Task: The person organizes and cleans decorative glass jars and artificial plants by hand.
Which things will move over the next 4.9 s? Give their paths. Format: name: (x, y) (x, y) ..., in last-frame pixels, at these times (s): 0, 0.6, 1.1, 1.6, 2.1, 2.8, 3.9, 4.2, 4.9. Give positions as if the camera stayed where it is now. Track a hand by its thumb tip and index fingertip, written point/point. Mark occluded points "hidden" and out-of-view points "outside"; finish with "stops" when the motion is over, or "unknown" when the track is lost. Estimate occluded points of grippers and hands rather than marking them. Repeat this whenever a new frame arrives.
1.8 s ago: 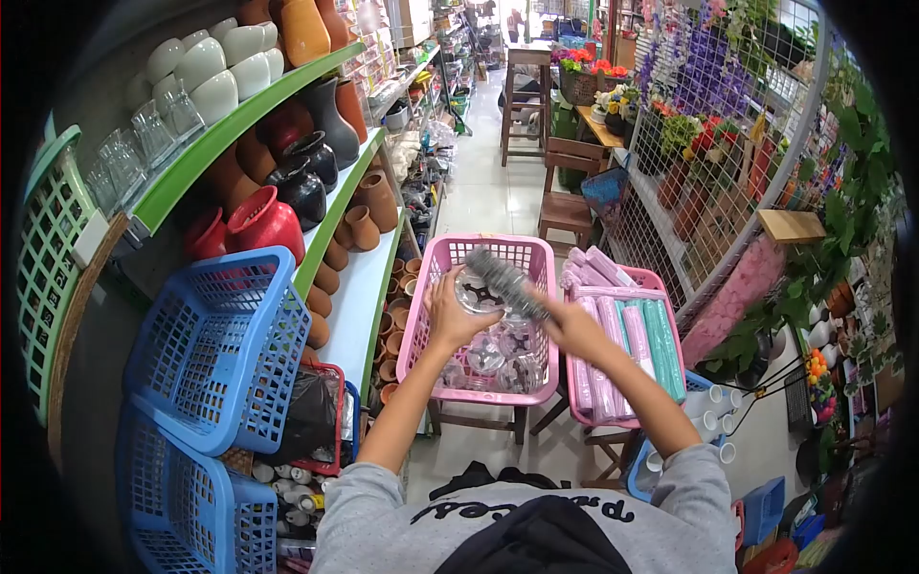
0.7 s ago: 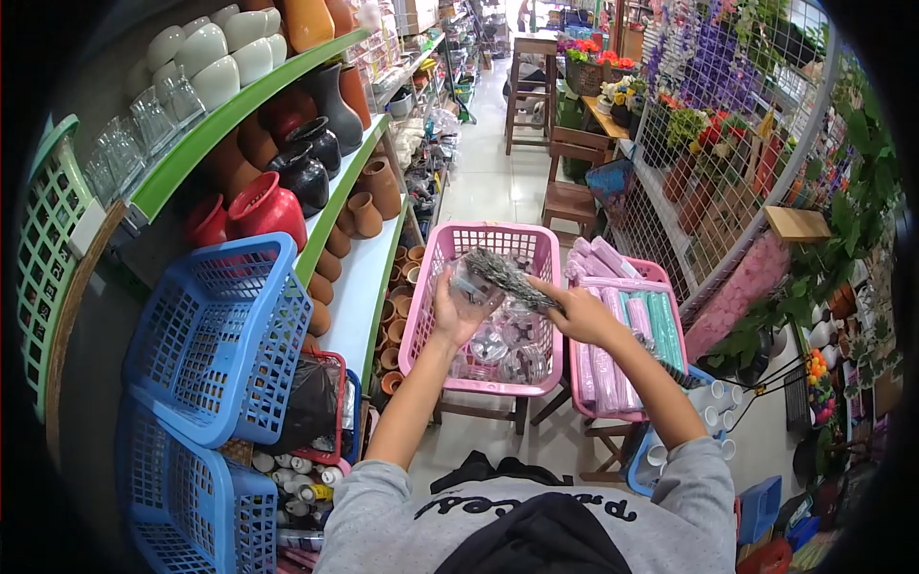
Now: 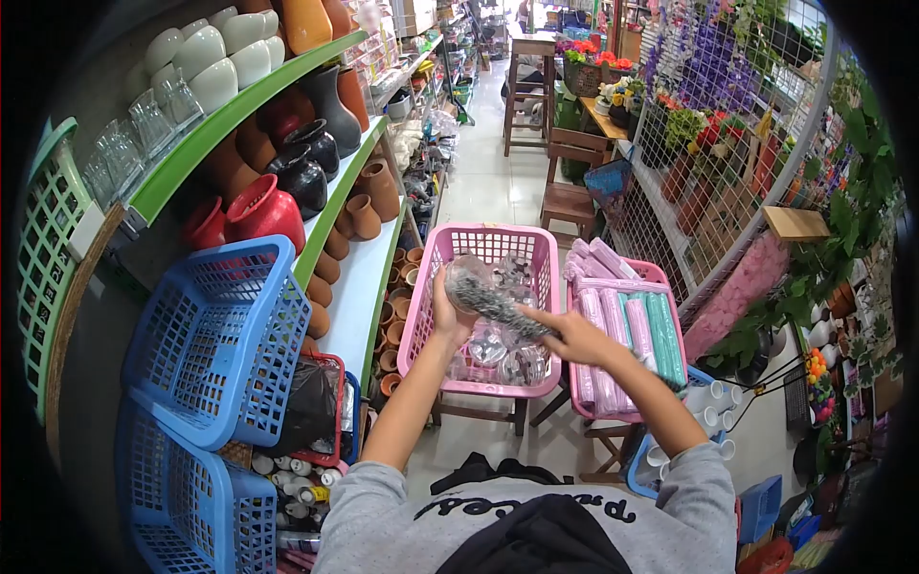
grey fluffy duster: (546, 331) (555, 311) (535, 324) (552, 314) (554, 314) (546, 317) (564, 325) (591, 320) (622, 332)
clear round container with black insert: (468, 283) (474, 283) (465, 289) (474, 284) (484, 280) (465, 278) (478, 291) (494, 290) (519, 305)
left hand: (439, 266)/(477, 262) (471, 282)/(467, 268) (473, 291)/(465, 271) (483, 291)/(469, 267) (481, 276)/(475, 253) (457, 267)/(462, 261) (468, 290)/(458, 268) (472, 284)/(469, 270) (496, 292)/(498, 283)
right hand: (541, 342)/(521, 306) (541, 300)/(542, 260) (525, 327)/(513, 286) (541, 317)/(534, 276) (539, 311)/(539, 273) (527, 318)/(524, 275) (556, 327)/(539, 289) (582, 321)/(584, 287) (600, 314)/(611, 281)

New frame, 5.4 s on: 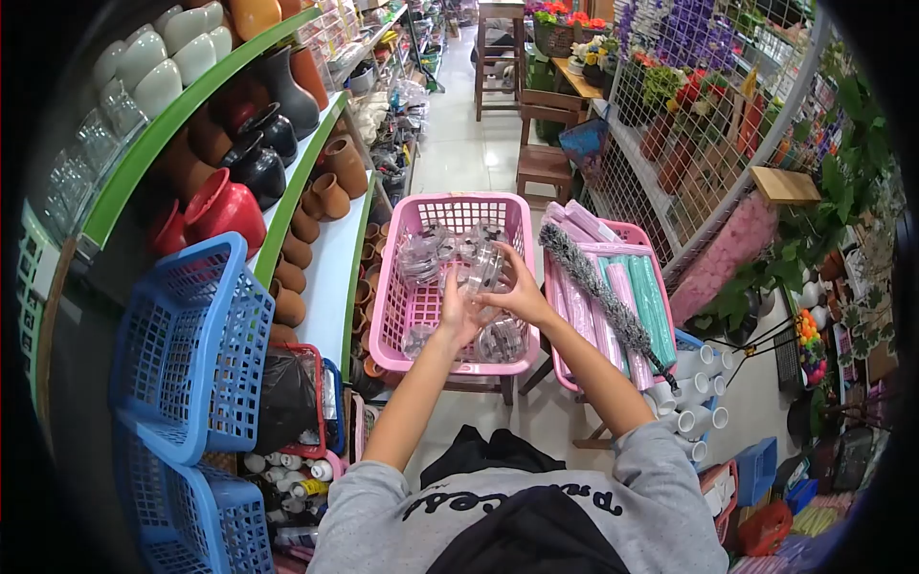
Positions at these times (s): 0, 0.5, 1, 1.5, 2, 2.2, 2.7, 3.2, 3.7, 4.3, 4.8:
clear round container with black insert: (481, 270) (465, 294) (452, 308) (447, 303) (439, 285) (430, 302) (394, 380) (386, 548) outside outside hidden
clear round container with black insert: (500, 340) (500, 340) (494, 339) (505, 287) (507, 273) (498, 284) (464, 367) (444, 562) outside outside hidden
left hand: (454, 264)/(490, 267) (458, 296)/(447, 273) (440, 308)/(436, 291) (434, 306)/(433, 291) (418, 287)/(428, 273) (404, 305)/(414, 287) (371, 415)/(364, 384) outside outside unknown
right hand: (478, 303)/(492, 241) (489, 326)/(474, 259) (519, 359)/(481, 317) (513, 318)/(508, 271) (504, 312)/(528, 231) (502, 323)/(514, 239) (474, 414)/(468, 322) outside/(430, 562) outside unknown

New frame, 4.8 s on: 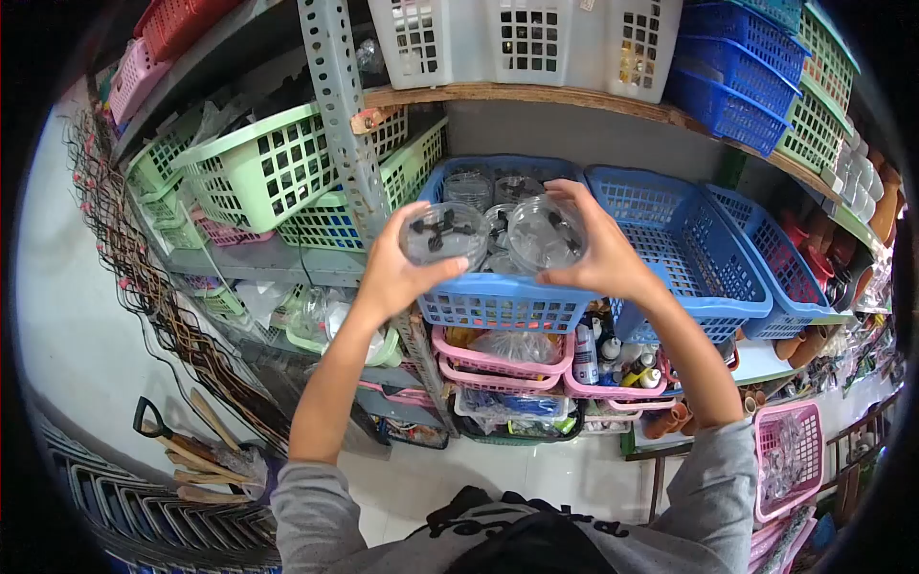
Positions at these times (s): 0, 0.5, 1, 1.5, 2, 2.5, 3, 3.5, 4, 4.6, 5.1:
clear round container with black insert: (444, 238) (454, 246) (452, 251) (454, 251) (452, 251) (444, 257) (444, 257) (444, 257) hidden hidden hidden
clear round container with black insert: (546, 235) (514, 244) (507, 257) (510, 254) (508, 255) (509, 260) (509, 260) (509, 260) hidden hidden hidden
left hand: (461, 266)/(429, 205) (456, 265)/(431, 212) (463, 270)/(437, 222) (468, 265)/(446, 232) (473, 268)/(461, 222) (474, 424)/(478, 406) (434, 499)/(432, 499) (459, 465)/(456, 463) (542, 493)/(539, 488) (727, 486)/(730, 486) (769, 481)/(784, 479)
right hand: (547, 277)/(553, 188) (528, 277)/(503, 210) (510, 258)/(496, 227) (487, 275)/(496, 238) (498, 276)/(498, 238) (538, 420)/(538, 406) (539, 535)/(543, 533) (534, 550)/(538, 553) outside (723, 537)/(723, 535) (785, 493)/(793, 489)

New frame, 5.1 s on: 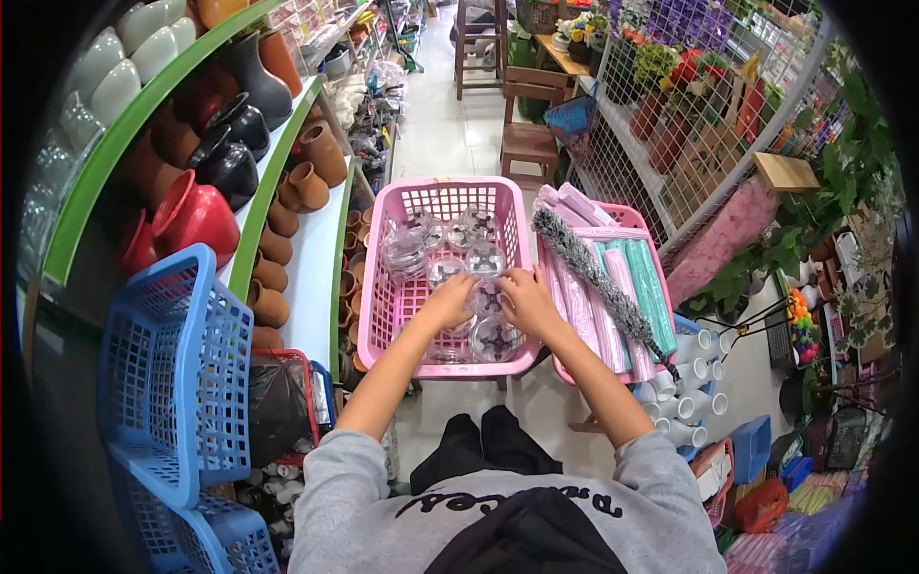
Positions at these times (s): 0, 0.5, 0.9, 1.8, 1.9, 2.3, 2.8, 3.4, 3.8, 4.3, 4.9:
grey fluffy duster: (597, 284) (597, 284) (597, 284) (602, 280) (600, 280) (572, 259) (534, 289) (514, 291) (506, 307) (526, 275) (516, 282)
clear round container with black insert: (487, 297) (487, 295) (480, 271) (493, 254) (493, 255) (466, 245) (436, 241) (445, 242) (420, 238) (435, 251) (424, 247)
left hand: (474, 309)/(480, 278) (479, 319)/(490, 272) (479, 300)/(465, 250) (463, 252)/(480, 243) (459, 249)/(483, 238) (434, 243)/(452, 231) (401, 246)/(409, 235) (410, 252)/(419, 239) (388, 245)/(406, 232) (421, 256)/(419, 247) (439, 260)/(411, 233)
right hand: (505, 298)/(503, 282) (504, 308)/(502, 295) (506, 291)/(504, 279) (591, 278)/(598, 255) (592, 285)/(597, 262) (564, 267)/(564, 239) (522, 287)/(516, 253) (507, 298)/(499, 267) (496, 307)/(485, 277) (513, 284)/(508, 255) (504, 283)/(502, 254)

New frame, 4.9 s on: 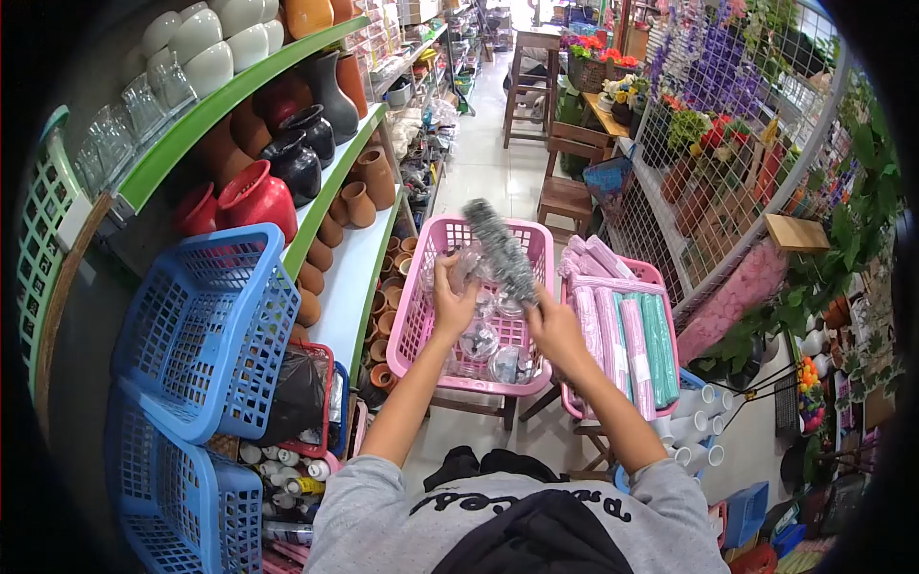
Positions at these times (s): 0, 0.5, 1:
right hand: (529, 308)/(530, 283) (525, 315)/(526, 290) (518, 327)/(516, 299)

